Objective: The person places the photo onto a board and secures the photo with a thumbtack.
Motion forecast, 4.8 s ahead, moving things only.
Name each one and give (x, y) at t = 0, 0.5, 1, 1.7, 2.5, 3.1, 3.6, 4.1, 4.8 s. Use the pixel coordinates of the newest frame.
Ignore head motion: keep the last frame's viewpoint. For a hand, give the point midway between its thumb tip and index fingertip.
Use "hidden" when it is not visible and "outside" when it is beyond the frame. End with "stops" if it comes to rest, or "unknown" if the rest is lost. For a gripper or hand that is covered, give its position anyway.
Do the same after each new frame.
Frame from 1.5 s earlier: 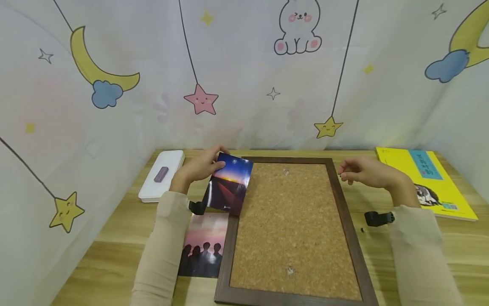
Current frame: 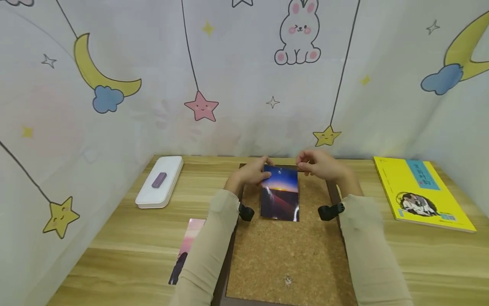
small metal thumbtack: (296, 166) (289, 167) (285, 173) (281, 178) stops
left hand: (268, 169) (272, 171) (272, 175) (271, 178) stops
right hand: (293, 165) (284, 167) (281, 173) (277, 179) stops

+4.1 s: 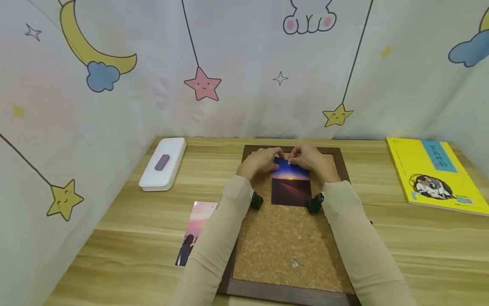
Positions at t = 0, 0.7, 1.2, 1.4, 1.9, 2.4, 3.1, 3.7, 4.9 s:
left hand: (277, 162) (277, 163) (274, 165) (274, 166) (270, 168) (264, 174) (261, 177) (254, 181) (244, 192)
right hand: (286, 160) (285, 162) (287, 165) (292, 168) (300, 175) (306, 180) (311, 184) (317, 187) (333, 197)

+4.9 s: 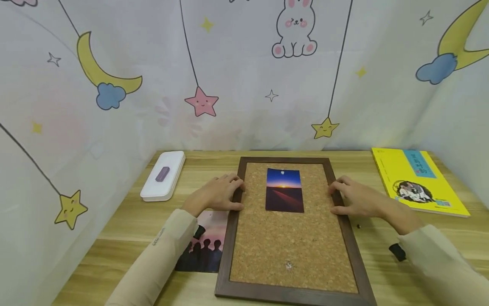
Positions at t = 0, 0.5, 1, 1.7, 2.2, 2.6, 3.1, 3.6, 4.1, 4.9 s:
pink photo with silhouetted people: (206, 242) (206, 242) (206, 242) (202, 238) (201, 240) (200, 240) (193, 240) (196, 239) (215, 234) (248, 237)
small metal thumbtack: (358, 226) (358, 226) (358, 226) (358, 223) (357, 223) (357, 221) (358, 218) (356, 210) (347, 200) (321, 199)
left hand: (240, 198) (234, 200) (224, 206) (203, 216) (197, 218) (198, 213) (194, 208) (199, 206) (217, 201) (245, 203)
right hand: (323, 202) (334, 207) (344, 213) (351, 223) (350, 222) (351, 220) (351, 218) (350, 210) (340, 201) (316, 199)

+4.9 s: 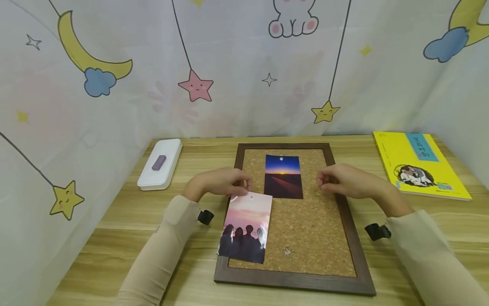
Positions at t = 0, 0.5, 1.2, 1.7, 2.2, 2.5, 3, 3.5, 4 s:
pink photo with silhouetted people: (246, 227) (262, 229) (282, 234) stops
small metal thumbtack: (320, 187) (302, 189) (283, 200) (282, 205) stops
left hand: (243, 192) (256, 194) (270, 201) (273, 199) (263, 201) stops
right hand: (315, 187) (297, 188) (279, 198) (276, 204) stops

